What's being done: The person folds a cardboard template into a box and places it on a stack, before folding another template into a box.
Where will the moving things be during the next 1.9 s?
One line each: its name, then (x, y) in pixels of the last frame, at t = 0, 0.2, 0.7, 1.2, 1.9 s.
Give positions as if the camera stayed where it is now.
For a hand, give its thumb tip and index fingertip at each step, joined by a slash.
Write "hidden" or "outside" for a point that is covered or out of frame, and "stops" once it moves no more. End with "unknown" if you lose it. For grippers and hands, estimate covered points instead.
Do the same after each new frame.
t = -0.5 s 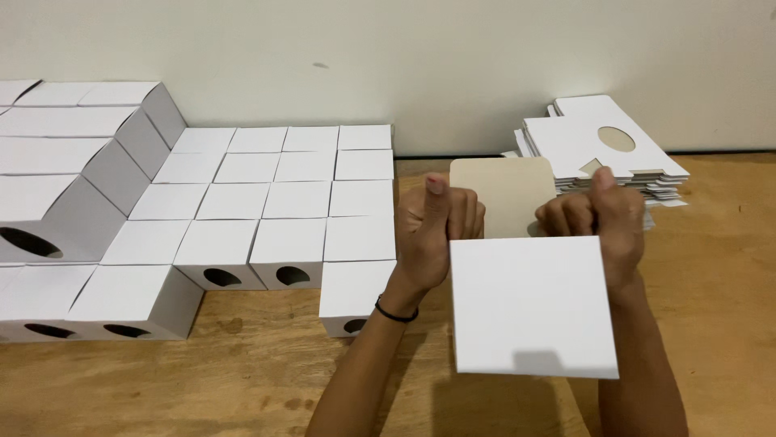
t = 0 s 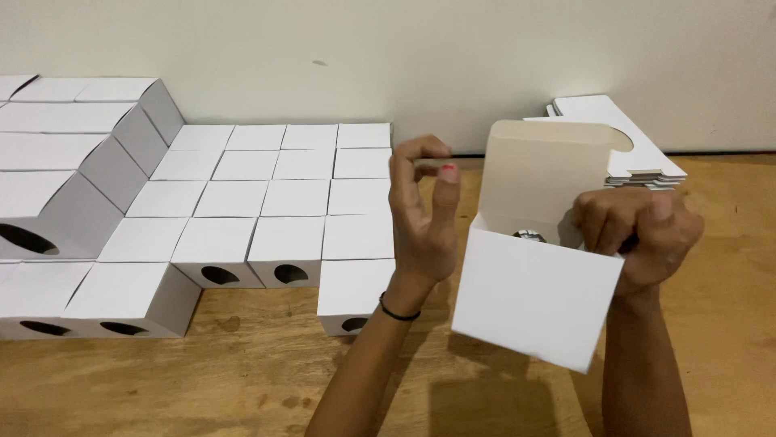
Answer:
white cardboard box with open lid: (540, 267) (543, 248) (524, 219) (521, 181) (540, 184)
left hand: (448, 176)/(447, 159) (499, 264)/(482, 163) (495, 287)/(496, 166) (509, 235)/(489, 150) (534, 251)/(487, 150)
right hand: (661, 208)/(612, 268) (685, 239)/(604, 269) (572, 253)/(542, 265) (577, 197)/(569, 194) (601, 163)/(627, 160)

